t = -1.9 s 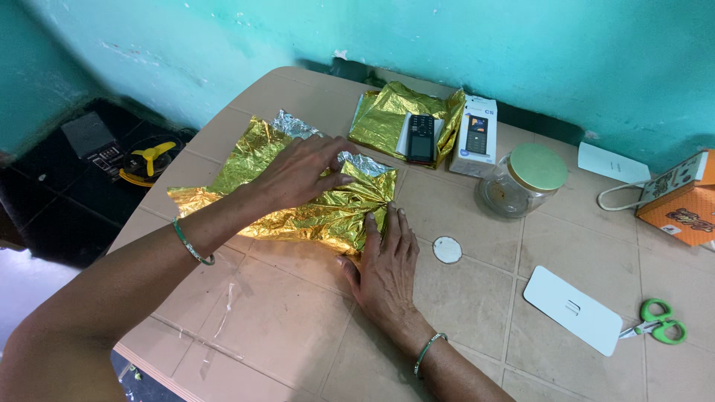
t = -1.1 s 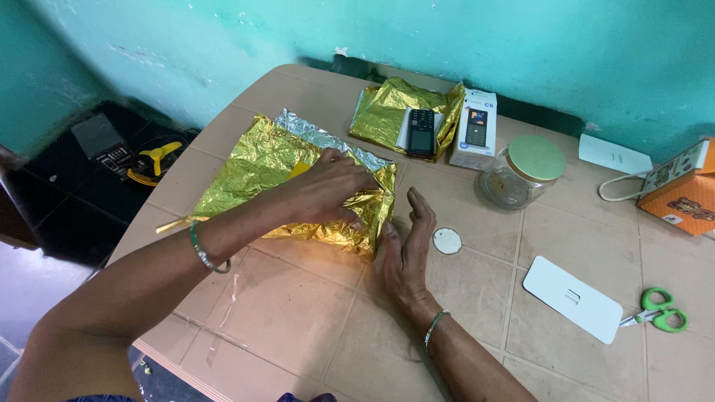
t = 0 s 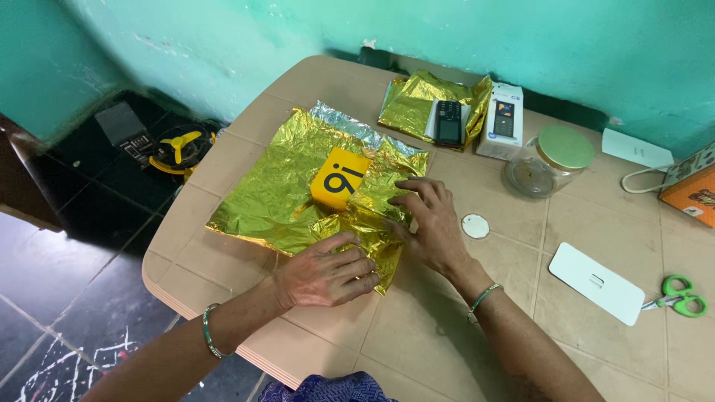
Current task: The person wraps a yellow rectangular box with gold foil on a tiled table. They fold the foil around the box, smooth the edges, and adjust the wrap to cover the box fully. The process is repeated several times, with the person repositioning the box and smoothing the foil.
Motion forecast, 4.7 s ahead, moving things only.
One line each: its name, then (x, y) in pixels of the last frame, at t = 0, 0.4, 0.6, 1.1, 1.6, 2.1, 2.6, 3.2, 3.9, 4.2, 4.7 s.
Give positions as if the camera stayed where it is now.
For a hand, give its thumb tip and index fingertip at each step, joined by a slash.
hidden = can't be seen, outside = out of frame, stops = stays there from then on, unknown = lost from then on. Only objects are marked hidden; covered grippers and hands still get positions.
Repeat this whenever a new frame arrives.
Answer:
gold foil wrapping sheet: (322, 190) (331, 190) (329, 190) (328, 188) (330, 177) (330, 169) stops
left hand: (363, 282)/(376, 275) (366, 284)/(379, 277) (367, 278)/(379, 271) (369, 268)/(386, 261) (375, 238)/(394, 234) (382, 199)/(385, 180) (383, 198)/(386, 182) (386, 188)/(384, 175) (384, 193)/(388, 179) (380, 209)/(386, 200) (406, 188)/(406, 178)
right hand: (389, 222)/(396, 200) (389, 224)/(388, 209) (389, 228)/(379, 210) (391, 235)/(377, 222) (395, 230)/(377, 200) (408, 216)/(411, 176) (397, 218)/(389, 198) (442, 204)/(449, 184) (415, 236)/(402, 217) (414, 240)/(397, 220) (409, 235)/(402, 223)

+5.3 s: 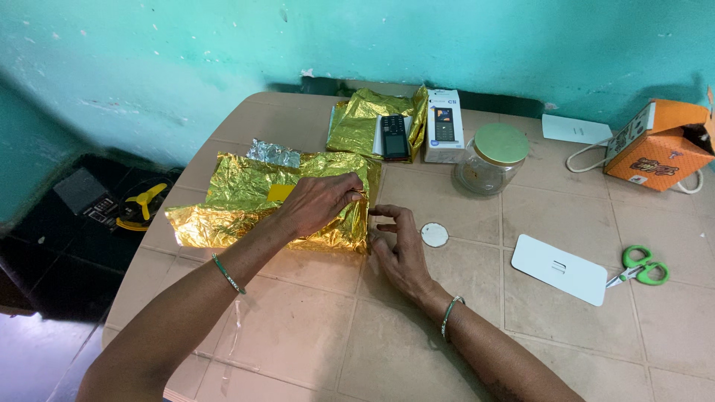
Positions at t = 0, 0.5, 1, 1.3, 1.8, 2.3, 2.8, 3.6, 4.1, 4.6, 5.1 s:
left hand: (359, 197)/(353, 189) (360, 195)/(353, 189) (357, 196)/(350, 186) (354, 195)/(348, 184) (351, 161)/(348, 156) (386, 169)/(365, 162) (371, 169)/(364, 159) (348, 177)/(354, 156) (366, 158)/(379, 151) (364, 173)/(379, 165) (351, 171)/(357, 161)
right hand: (376, 238)/(380, 208) (360, 243)/(365, 207) (329, 243)/(347, 204) (302, 217)/(326, 166) (354, 173)/(388, 155) (359, 190)/(390, 156) (367, 191)/(395, 157) (364, 189)/(391, 155) (362, 190)/(390, 155) stops

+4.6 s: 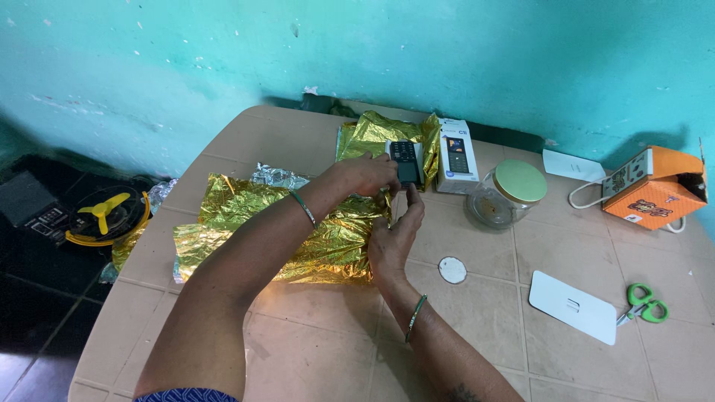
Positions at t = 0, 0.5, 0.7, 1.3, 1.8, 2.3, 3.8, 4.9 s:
gold foil wrapping sheet: (285, 229) (281, 230) (281, 231) (284, 230) (285, 226) (288, 237) (315, 222) (322, 265)
left hand: (378, 202)/(392, 195) (372, 201)/(377, 191) (375, 204)/(377, 200) (359, 270)/(362, 221) (350, 251)/(370, 231) (375, 268)/(369, 232) (332, 270)/(349, 186) (329, 321)/(288, 280)
right hand: (383, 220)/(411, 188) (381, 219)/(407, 187) (380, 214)/(395, 190) (380, 203)/(380, 207) (381, 201)/(380, 201) (407, 202)/(409, 197) (410, 253)/(438, 218) (422, 220)/(429, 205)

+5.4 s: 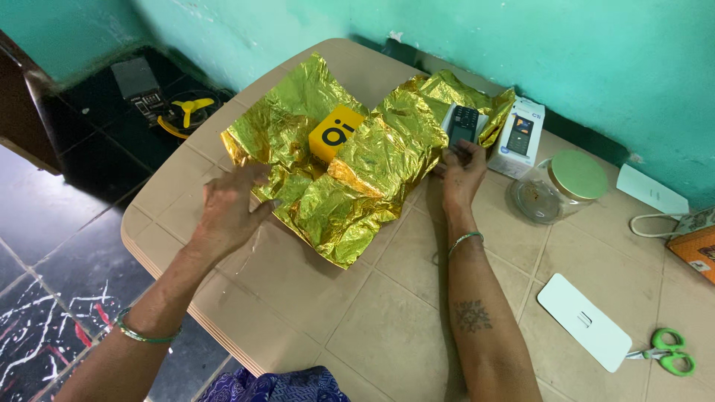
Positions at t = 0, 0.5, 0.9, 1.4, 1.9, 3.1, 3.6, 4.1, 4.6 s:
gold foil wrapping sheet: (333, 159) (340, 165) (347, 164) (363, 141) (363, 134) (356, 142) (340, 150) (358, 146) (355, 135)
yellow realme 9i box: (340, 136) (339, 139) (339, 139) (373, 114) (355, 128) stops
left hand: (281, 207)/(266, 186) (286, 154)/(280, 147) (290, 124)/(298, 128) (333, 80)/(313, 74) (353, 131)/(351, 108) (328, 176)/(352, 132) (241, 183)/(245, 171) (277, 202)/(266, 143) (249, 144)/(256, 143)
right hand: (446, 152)/(458, 142) (429, 150)/(435, 140) (427, 151)/(423, 149) (442, 152)/(431, 153) (449, 154)/(437, 136) (411, 177)/(408, 144) (427, 248)/(416, 238) (453, 180)/(455, 163) (450, 193)/(468, 143)

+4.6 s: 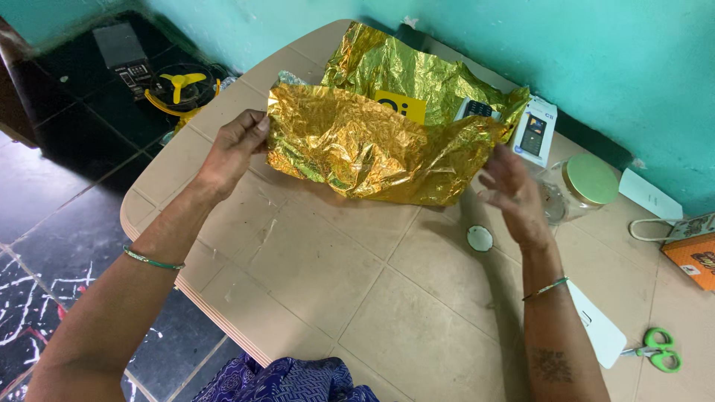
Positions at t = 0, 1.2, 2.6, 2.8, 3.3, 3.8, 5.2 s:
gold foil wrapping sheet: (385, 125) (381, 127) (387, 115) (392, 116) (382, 114) (384, 115) (363, 97)
left hand: (273, 125)/(278, 125) (297, 156)/(295, 135) (287, 88)/(275, 87) (340, 118)/(331, 91) (396, 206)/(420, 151) (357, 67)/(321, 45) (307, 119)/(306, 89)
right hand: (478, 193)/(498, 142) (452, 203)/(450, 188) (463, 171)/(463, 169) (465, 169)/(463, 168) (444, 173)/(470, 145) (366, 177)/(373, 134) (340, 121)/(338, 73)

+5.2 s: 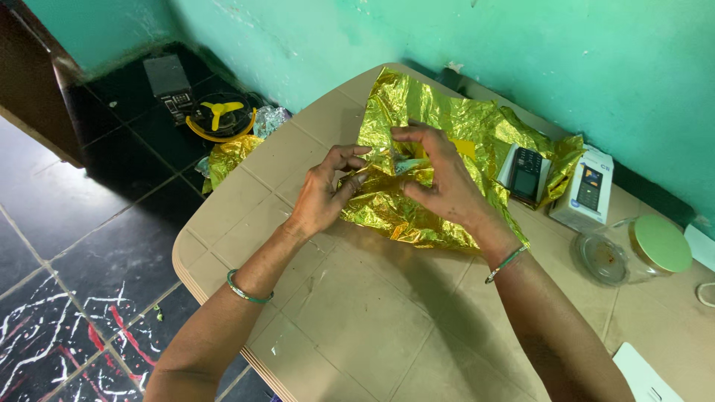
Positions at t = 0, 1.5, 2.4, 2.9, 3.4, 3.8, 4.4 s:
gold foil wrapping sheet: (425, 162) (435, 174) (429, 188) (441, 192) (431, 226) (431, 273) (422, 250)
yellow realme 9i box: (460, 148) (460, 148) (460, 148) (460, 148) (460, 148) (460, 148) (442, 204)
left hand: (363, 179)/(365, 150) (346, 193)/(340, 167) (416, 212)/(437, 174) (411, 231)/(425, 188) (399, 312)/(420, 299) outside/(394, 379) (389, 373)/(415, 338)
right hand: (400, 186)/(402, 139) (532, 228)/(542, 209) (459, 287)/(464, 266) (556, 245)/(605, 234) (486, 321)/(514, 288) (462, 390)/(474, 355) (470, 239)/(504, 203)

